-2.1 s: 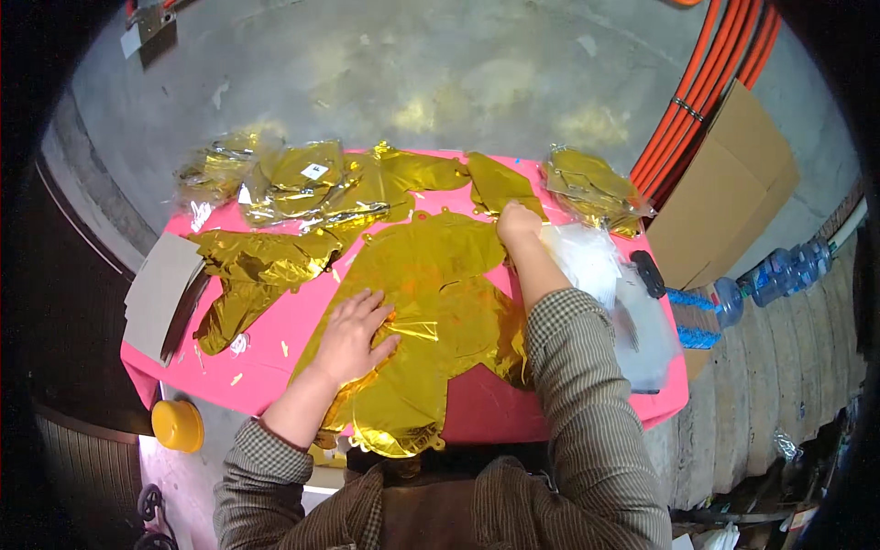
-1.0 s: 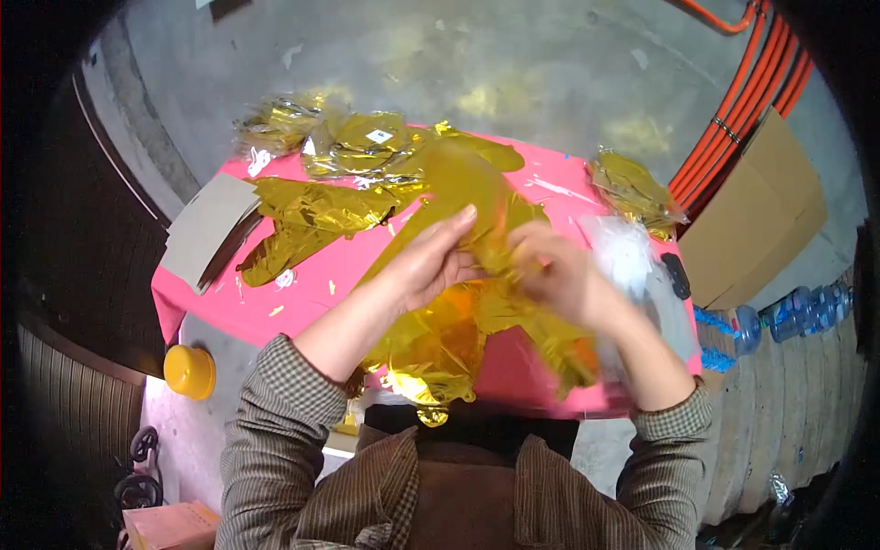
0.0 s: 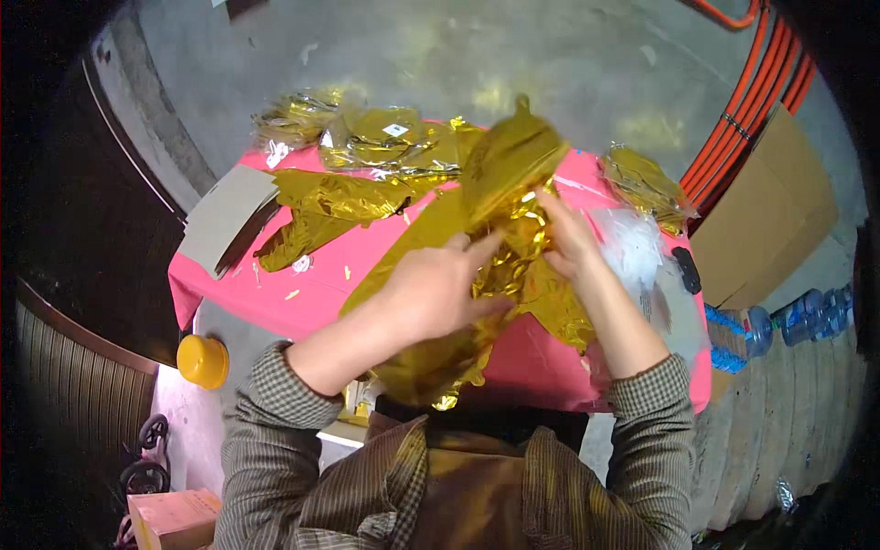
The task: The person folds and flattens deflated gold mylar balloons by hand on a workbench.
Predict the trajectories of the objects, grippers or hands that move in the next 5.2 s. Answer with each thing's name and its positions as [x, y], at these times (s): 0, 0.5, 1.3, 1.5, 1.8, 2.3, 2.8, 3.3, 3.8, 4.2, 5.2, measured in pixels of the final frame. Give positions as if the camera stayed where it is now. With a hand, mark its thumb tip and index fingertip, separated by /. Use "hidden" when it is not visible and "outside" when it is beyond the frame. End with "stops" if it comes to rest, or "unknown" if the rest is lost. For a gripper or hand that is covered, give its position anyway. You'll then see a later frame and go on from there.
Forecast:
gold foil balloon: [498, 227] [521, 244] [443, 214] [450, 207] [532, 188] [556, 211] [539, 294] [501, 286] [469, 265] [470, 261] [467, 258]
left hand: [498, 297]/[487, 233] [482, 235]/[481, 188] [442, 159]/[435, 141] [436, 159]/[428, 145] [458, 209]/[446, 160] [496, 236]/[511, 223] [500, 334]/[493, 337] [466, 333]/[444, 346] [438, 297]/[412, 311] [432, 300]/[427, 311] [406, 301]/[412, 278]
right hand: [531, 191]/[517, 192] [564, 162]/[525, 159] [525, 152]/[512, 142] [503, 147]/[467, 151] [589, 139]/[568, 127] [620, 105]/[607, 84] [608, 155]/[605, 163] [563, 187]/[572, 185] [507, 179]/[514, 156] [473, 276]/[475, 236] [430, 331]/[424, 283]

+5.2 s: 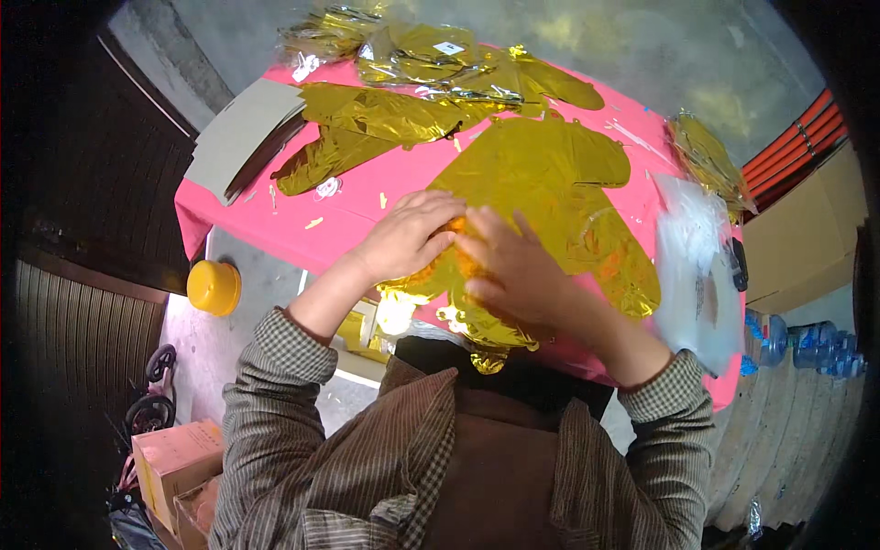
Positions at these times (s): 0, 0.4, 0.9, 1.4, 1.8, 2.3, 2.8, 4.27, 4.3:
left hand: [452, 239]/[462, 213] [450, 238]/[462, 214] [458, 238]/[472, 214] [465, 242]/[479, 221] [463, 245]/[477, 216] [468, 245]/[479, 213] [479, 243]/[490, 209] [461, 229]/[468, 206] [462, 230]/[468, 206]
right hand: [477, 277]/[477, 221] [494, 314]/[484, 261] [517, 299]/[515, 241] [525, 315]/[542, 254] [520, 318]/[538, 255] unknown

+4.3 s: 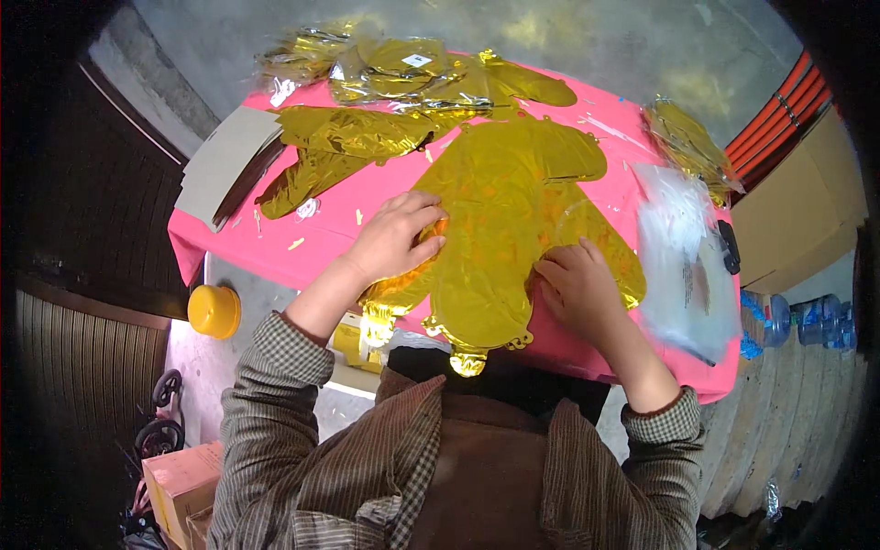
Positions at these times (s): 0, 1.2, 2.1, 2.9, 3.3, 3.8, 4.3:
left hand: [436, 241]/[440, 216] [424, 261]/[439, 247] [427, 262]/[446, 249] [427, 264]/[444, 250] [455, 252]/[463, 229] [490, 292]/[502, 252] [478, 277]/[486, 244]
right hand: [548, 284]/[542, 267] [555, 279]/[553, 263] [561, 280]/[561, 265] [552, 283]/[551, 271] stops

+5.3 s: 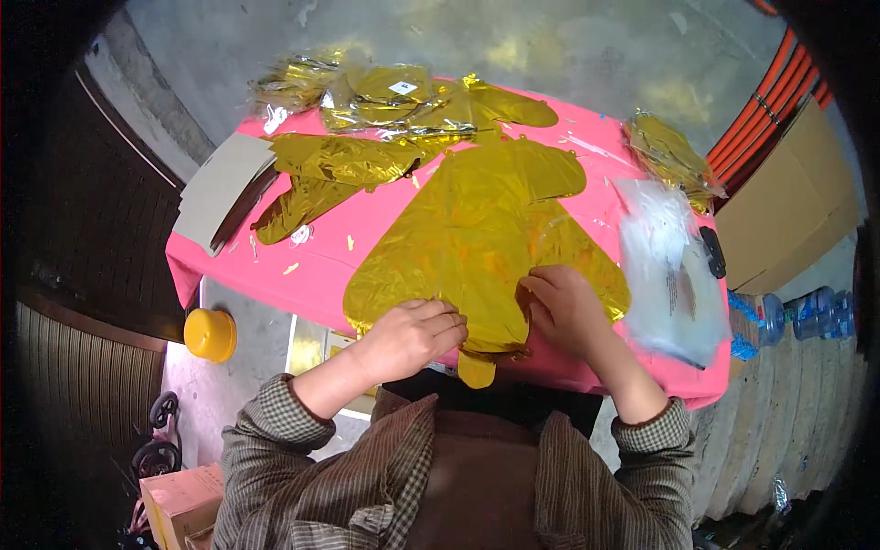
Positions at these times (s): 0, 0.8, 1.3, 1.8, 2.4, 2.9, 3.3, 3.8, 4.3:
left hand: [445, 344]/[458, 331] [442, 345]/[459, 333] [446, 348]/[460, 333] [424, 305]/[423, 290] [422, 291]/[431, 279] stops

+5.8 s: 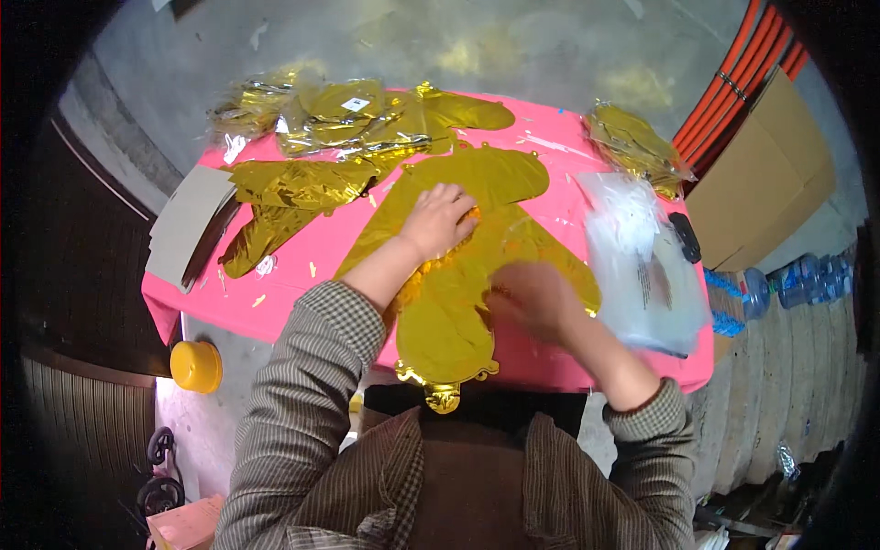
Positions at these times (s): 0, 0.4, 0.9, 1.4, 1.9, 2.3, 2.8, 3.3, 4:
gold foil balloon: [461, 254] [466, 257] [467, 256] [461, 264] [461, 259] [450, 265] [441, 268] [439, 262] [442, 255]
large gold foil letter balloon: [520, 241] [520, 241] [520, 241] [516, 264] [508, 250] [430, 269] [420, 273] [417, 267] [424, 258]
left hand: [471, 222]/[470, 205] [474, 224]/[472, 206] [473, 223]/[475, 202] [469, 224]/[476, 203] [469, 224]/[480, 200] [448, 230]/[450, 192] [453, 227]/[461, 194] [422, 192]/[428, 185] [484, 195]/[483, 172]
right hand: [496, 305]/[491, 277] [523, 245]/[523, 240] [595, 374]/[601, 370] [558, 261]/[567, 246] [521, 195]/[523, 209] [443, 238]/[438, 243] [459, 274]/[467, 232] [455, 284]/[467, 237] unknown

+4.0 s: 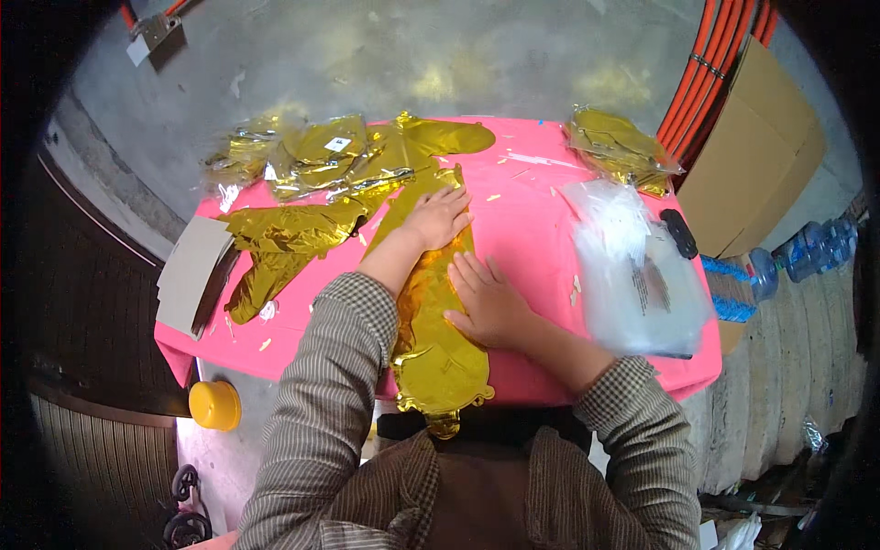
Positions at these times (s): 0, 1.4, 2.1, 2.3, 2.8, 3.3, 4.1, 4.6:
large gold foil letter balloon: [417, 289] [415, 291] [407, 291] [408, 292] [408, 298] [378, 316] [374, 321] [407, 305]
left hand: [471, 218]/[468, 195] [466, 210]/[458, 183] [458, 208]/[460, 190] [459, 210]/[460, 189] [454, 212]/[461, 190] [390, 258]/[372, 242] [343, 337]/[343, 319] [443, 334]/[440, 308]

